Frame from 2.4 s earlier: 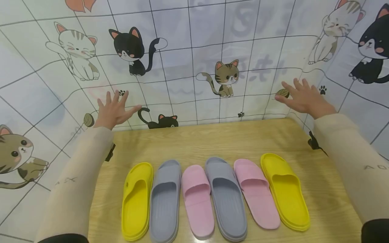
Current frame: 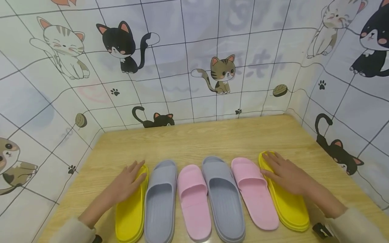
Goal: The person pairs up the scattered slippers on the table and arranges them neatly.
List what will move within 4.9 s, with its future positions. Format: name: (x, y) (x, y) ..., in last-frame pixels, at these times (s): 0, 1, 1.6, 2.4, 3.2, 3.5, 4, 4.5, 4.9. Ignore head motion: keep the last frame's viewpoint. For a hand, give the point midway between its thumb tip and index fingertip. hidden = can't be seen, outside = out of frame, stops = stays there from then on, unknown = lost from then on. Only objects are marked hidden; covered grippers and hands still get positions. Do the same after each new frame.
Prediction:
yellow slipper: (132, 201) (133, 196) (136, 183) (137, 174) (139, 168) (139, 169) (139, 168) (139, 165) (140, 162)
yellow slipper: (284, 191) (282, 183) (278, 172) (275, 161) (275, 154) (275, 154) (274, 154) (274, 153) (273, 149)
left hand: (147, 168) (147, 167) (149, 156) (151, 149) (150, 149) (151, 153) (149, 159) (149, 155) (150, 152)
right hand: (265, 163) (266, 160) (263, 150) (264, 141) (263, 139) (262, 139) (265, 148) (266, 150) (266, 145)

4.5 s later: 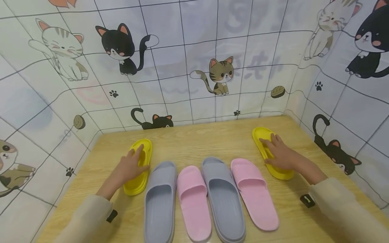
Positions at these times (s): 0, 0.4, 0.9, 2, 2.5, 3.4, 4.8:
yellow slipper: (138, 167) (139, 163) (138, 163) (141, 155) (142, 152) (148, 146) (168, 143)
yellow slipper: (273, 153) (272, 149) (271, 148) (269, 138) (268, 135) stops
left hand: (148, 156) (150, 154) (150, 158) (152, 150) (152, 146) (159, 139) (179, 135)
right hand: (264, 151) (264, 145) (265, 148) (264, 139) (263, 136) stops

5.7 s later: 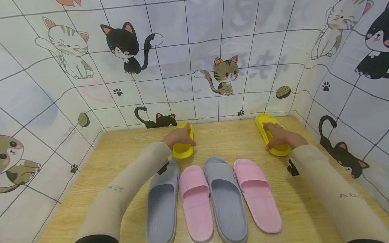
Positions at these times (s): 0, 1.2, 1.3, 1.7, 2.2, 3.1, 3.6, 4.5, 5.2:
yellow slipper: (184, 140) (196, 140) (197, 140) (201, 140) (207, 139) (219, 138) (227, 138) (242, 137) (248, 137)
left hand: (195, 133) (207, 133) (208, 133) (213, 132) (218, 132) (233, 132) (240, 132) (245, 133) (248, 135)

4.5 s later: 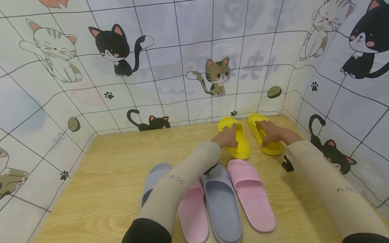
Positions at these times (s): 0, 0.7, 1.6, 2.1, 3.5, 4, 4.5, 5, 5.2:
yellow slipper: (235, 138) (240, 138) (245, 137) stops
pink slipper: (193, 207) (193, 207) (193, 207) (193, 207) (193, 207) (190, 202) (186, 201) (183, 193) (182, 189)
pink slipper: (251, 195) (251, 195) (251, 195) (251, 195) (251, 195) (252, 195) (250, 192) (246, 185) (243, 182)
left hand: (238, 133) (241, 135) (247, 137) (236, 133) (193, 182) (192, 187) (190, 182) (186, 174) (185, 171)
right hand: (262, 134) (261, 135) (261, 134) (252, 124) (242, 175) (244, 174) (241, 171) (237, 165) (236, 164)

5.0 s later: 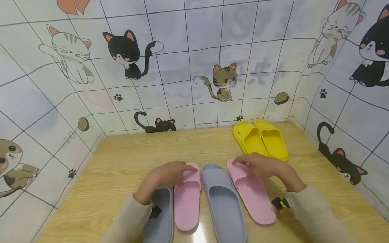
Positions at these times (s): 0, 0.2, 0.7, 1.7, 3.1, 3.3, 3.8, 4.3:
pink slipper: (187, 196) (187, 192) (185, 185) (185, 184) (185, 180) (185, 179) (186, 176) (186, 174)
pink slipper: (251, 190) (248, 188) (242, 179) (241, 178) (237, 170) (237, 170) (236, 169) (235, 167)
left hand: (191, 177) (190, 174) (188, 167) (195, 190) (195, 187) (195, 187) (196, 185) (195, 181)
right hand: (243, 170) (241, 169) (236, 164) (240, 186) (234, 178) (233, 178) (234, 177) (231, 174)

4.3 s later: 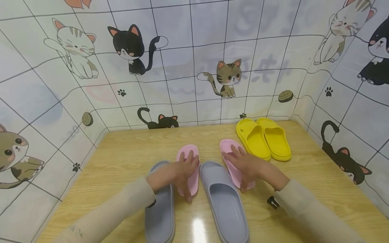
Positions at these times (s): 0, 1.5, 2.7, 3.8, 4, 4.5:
pink slipper: (188, 171) (188, 150) (193, 143) (206, 141) stops
pink slipper: (238, 164) (231, 148) (228, 142) stops
left hand: (198, 178) (196, 154) (201, 146) (215, 143) stops
right hand: (234, 171) (227, 154) (224, 146) stops

